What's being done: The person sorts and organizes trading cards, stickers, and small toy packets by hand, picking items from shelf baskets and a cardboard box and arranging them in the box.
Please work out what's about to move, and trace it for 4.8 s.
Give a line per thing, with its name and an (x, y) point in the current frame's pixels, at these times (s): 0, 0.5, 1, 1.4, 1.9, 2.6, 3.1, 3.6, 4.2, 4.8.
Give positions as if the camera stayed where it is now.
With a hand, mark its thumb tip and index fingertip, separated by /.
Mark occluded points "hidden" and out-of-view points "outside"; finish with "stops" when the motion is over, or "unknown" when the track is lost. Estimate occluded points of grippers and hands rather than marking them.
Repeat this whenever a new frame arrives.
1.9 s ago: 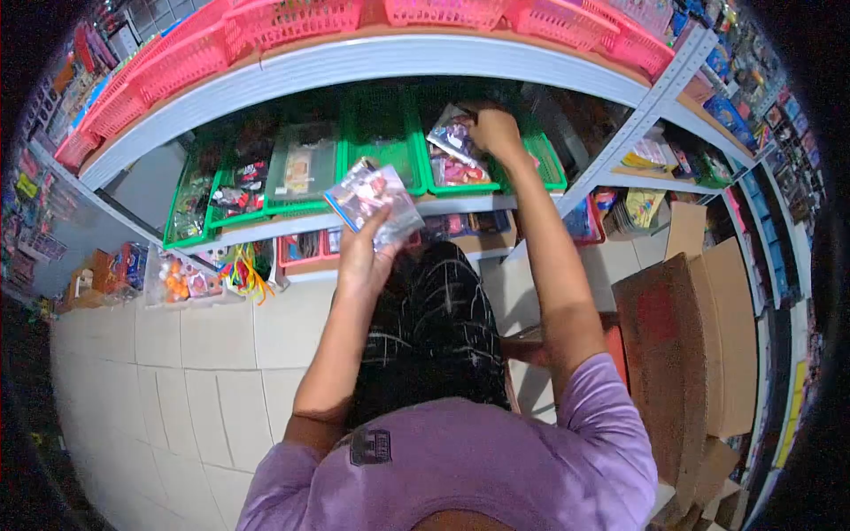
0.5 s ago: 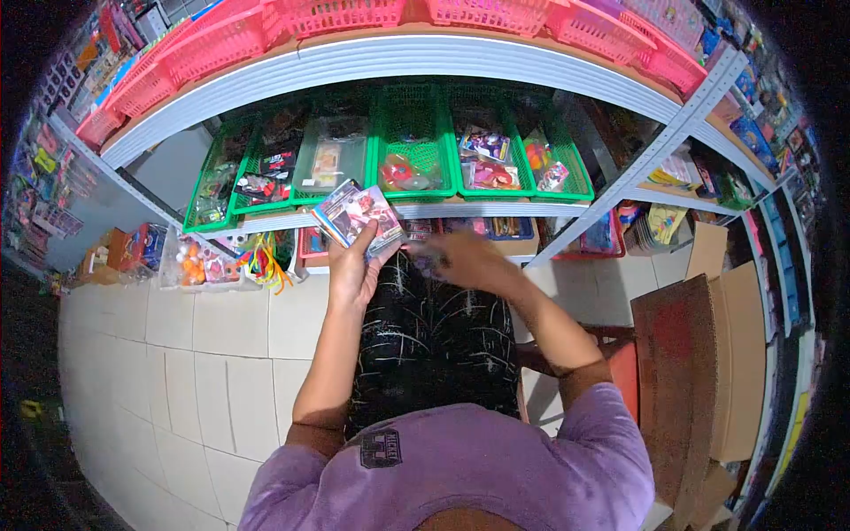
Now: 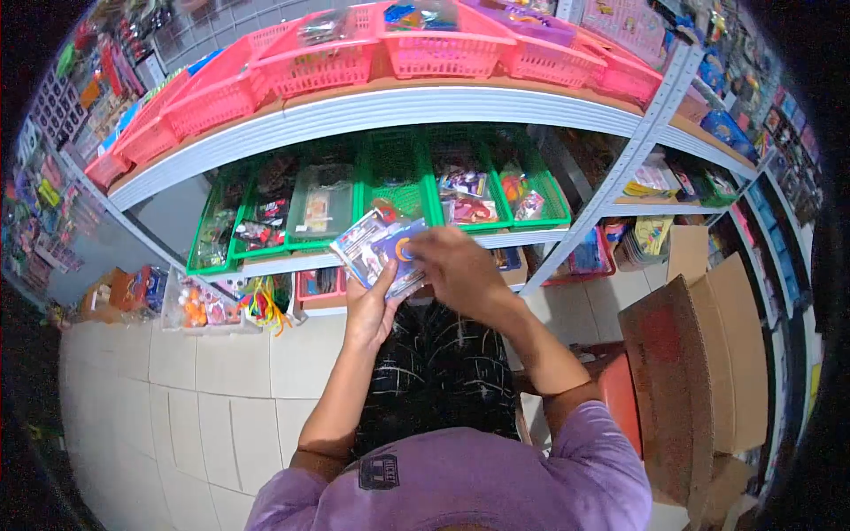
stack of bagged cards with blue pack: (371, 250) (375, 258) (376, 260) (370, 266) (378, 264) (392, 255) (380, 257) (386, 263) (363, 252) (365, 256)
blue card with orange ring: (397, 255) (471, 180) (476, 208) (476, 208) (476, 208) (476, 208) (476, 208) (476, 208) (476, 208) hidden
red and pink character card: hidden hidden hidden hidden hidden (427, 255) (441, 254) (472, 176) (475, 183) hidden
pale purple bagged card: hidden hidden hidden hidden hidden hidden hidden (415, 285) (416, 268) (478, 189)
left hand: (393, 261)/(386, 241) (383, 258)/(380, 242) (385, 261)/(382, 244) (381, 267)/(376, 248) (388, 265)/(384, 248) (421, 273)/(407, 251) (418, 280)/(395, 254) (389, 267)/(402, 247) (389, 261)/(378, 245) (393, 263)/(377, 243)
right hand: (426, 265)/(412, 240) (489, 186)/(493, 172) (485, 195)/(485, 177) (469, 194)/(466, 174) (469, 172)/(457, 157) (433, 244)/(435, 229) (446, 240)/(447, 228) (486, 171)/(500, 164) (429, 277)/(427, 244) (504, 188)/(510, 175)

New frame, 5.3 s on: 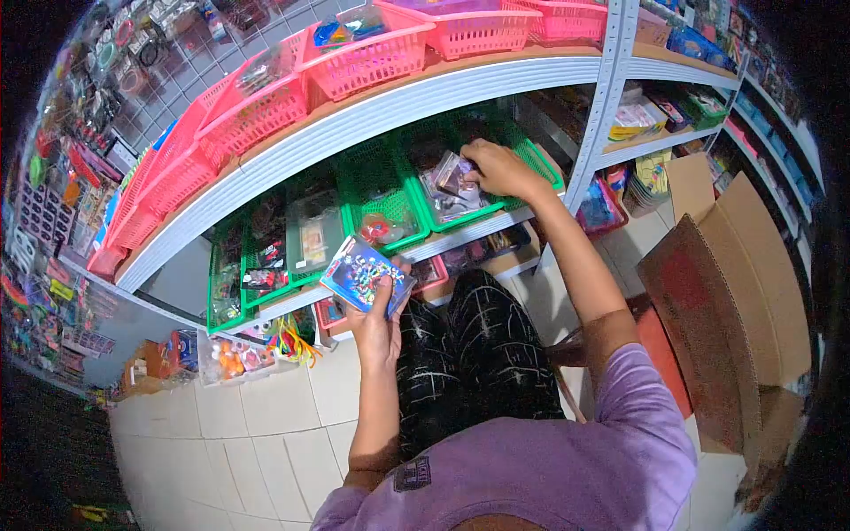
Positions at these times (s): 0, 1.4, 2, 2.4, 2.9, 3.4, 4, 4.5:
stack of bagged cards with blue pack: (367, 276) (406, 260) hidden (800, 387) (754, 421) stops
large cardboard box: (724, 305) (724, 305) (724, 305) (710, 339) (710, 332) stops
stack of assorted colorful cards: hidden hidden hidden (738, 336) (738, 336) (705, 309) (710, 313) (752, 285)
left hand: (387, 278)/(370, 262) (408, 269)/(410, 255) (710, 322)/(741, 303) (660, 363)/(675, 363) (660, 367)/(676, 361) (661, 359)/(678, 359) stops
right hand: (468, 173)/(466, 156) (452, 267)/(441, 224) unknown

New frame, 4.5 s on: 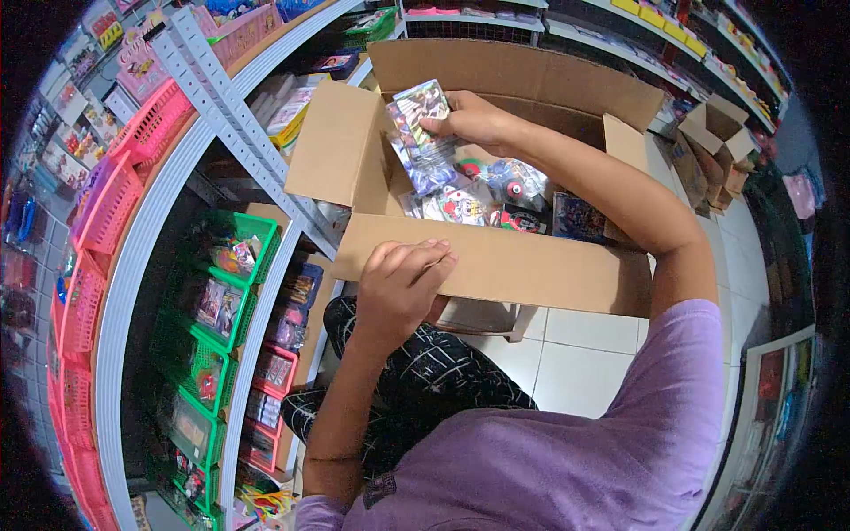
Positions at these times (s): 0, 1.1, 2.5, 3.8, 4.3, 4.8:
large cardboard box: (485, 186) (484, 190) (481, 152) stops
stack of assorted colorful cards: (422, 137) (448, 188) (213, 485) (265, 472) (253, 447) (241, 433)
left hand: (434, 277)/(451, 257) (437, 276)/(449, 258) (247, 388)/(336, 305) (236, 444)/(256, 404) (250, 418)/(261, 393) (256, 412)/(251, 395)
right hand: (419, 123)/(416, 119) (449, 192)/(424, 169) (339, 352)/(324, 266) (321, 457)/(227, 431) (310, 434)/(224, 411) (264, 403)/(242, 374)

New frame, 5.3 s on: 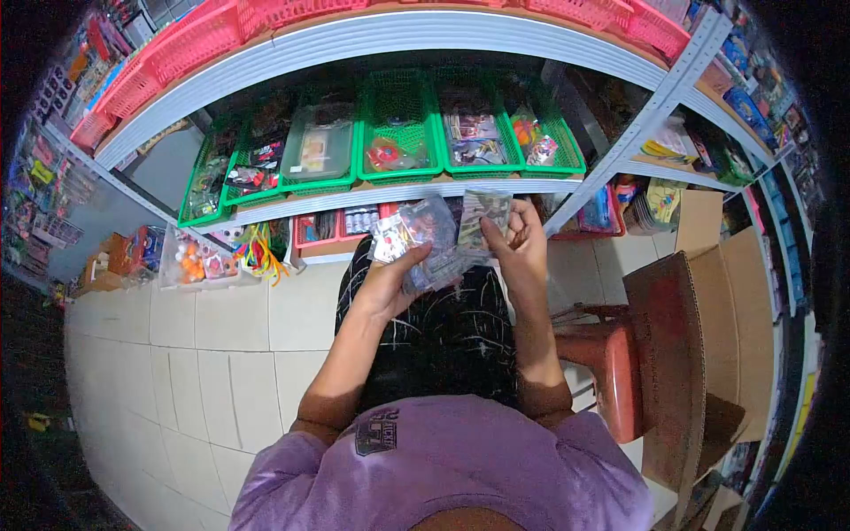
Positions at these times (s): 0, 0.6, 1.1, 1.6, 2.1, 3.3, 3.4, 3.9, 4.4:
stack of assorted colorful cards: (418, 242) (426, 246) (418, 229) (399, 237) (401, 256) (390, 237) (387, 237) (379, 235) (373, 231)
green and yellow character cards: (483, 223) (468, 244) (513, 127) (477, 136) (468, 146) hidden hidden (472, 153) (472, 153)
gold and orange character card: hidden hidden (416, 218) (396, 223) (397, 239) (399, 212) (404, 207) (423, 208) (483, 96)
left hand: (429, 248)/(428, 223) (446, 256)/(439, 231) (437, 229)/(437, 211) (413, 232)/(419, 217) (386, 257)/(416, 230) (395, 240)/(401, 212) (397, 242)/(394, 210) (399, 242)/(388, 215) (390, 231)/(392, 212)
right hand: (485, 217)/(496, 201) (466, 246)/(471, 236) (527, 132)/(534, 121) (484, 133)/(484, 117) (471, 155)/(467, 133) (413, 206)/(418, 169) (415, 218)/(421, 178) (427, 218)/(425, 194) (493, 95)/(508, 95)

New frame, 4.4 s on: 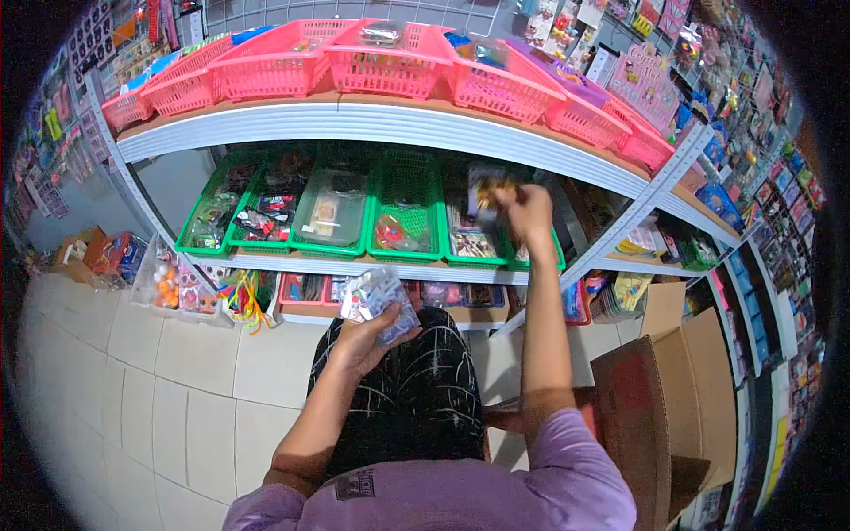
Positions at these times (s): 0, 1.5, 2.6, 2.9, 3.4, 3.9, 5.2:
stack of assorted colorful cards: (380, 304) (373, 303) (349, 302) (344, 299) (345, 311) (348, 311) (396, 280)
white and violet bagged card: (380, 295) (428, 262) (463, 180) (462, 193) hidden hidden hidden
dark card with red figure: hidden hidden (355, 299) (343, 298) (360, 384) (357, 421) (486, 272)
left hand: (397, 306)/(398, 290) (387, 306)/(383, 282) (345, 288)/(361, 282) (338, 284)/(359, 276) (340, 300)/(359, 284) (344, 302)/(364, 281) (397, 280)/(402, 269)
right hand: (499, 195)/(510, 196) (435, 256)/(443, 251) (467, 160)/(471, 139) (458, 176)/(460, 156) (417, 253)/(414, 233) (428, 263)/(426, 239) (475, 239)/(470, 224)

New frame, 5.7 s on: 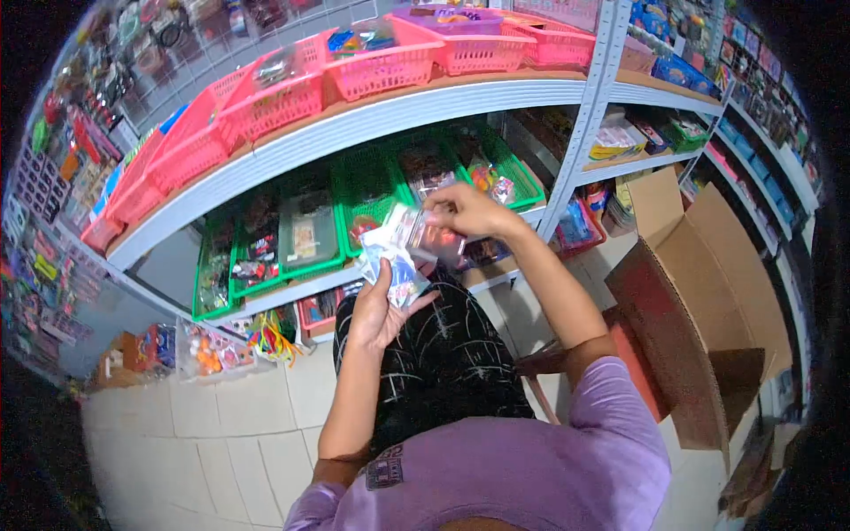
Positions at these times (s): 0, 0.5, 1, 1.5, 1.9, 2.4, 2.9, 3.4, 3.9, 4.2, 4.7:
large cardboard box: (711, 299) (711, 299) (711, 299) (711, 299) (711, 299) (711, 299) (711, 299) (711, 299) (711, 299) (711, 299) (688, 319)
stack of assorted colorful cards: (393, 260) (386, 249) (397, 248) (393, 239) (387, 245) (393, 225) (431, 186) hidden hidden hidden hidden
dark card with red figure: (440, 239) (449, 204) stops
blue cartoon card with yellow lettering: hidden (379, 231) (392, 228) (393, 222) (404, 191) (397, 213) (433, 184) (442, 185) stops
left hand: (382, 261)/(406, 254) (368, 238)/(395, 231) (392, 245)/(406, 230) (401, 244)/(403, 226) (383, 239)/(402, 228) (372, 242)/(383, 234) (394, 239)/(395, 227) (392, 243)/(393, 232) (504, 235)/(505, 212) (681, 306)/(700, 264) (663, 339)/(684, 301)
right hand: (426, 225)/(423, 219) (441, 196)/(445, 187) (440, 193)/(450, 181) (425, 182)/(426, 173) (408, 201)/(417, 193) (405, 214)/(402, 202) (437, 186)/(429, 172) (429, 164)/(425, 151) (549, 230)/(539, 203) (721, 373)/(737, 344) (772, 369)/(777, 350)

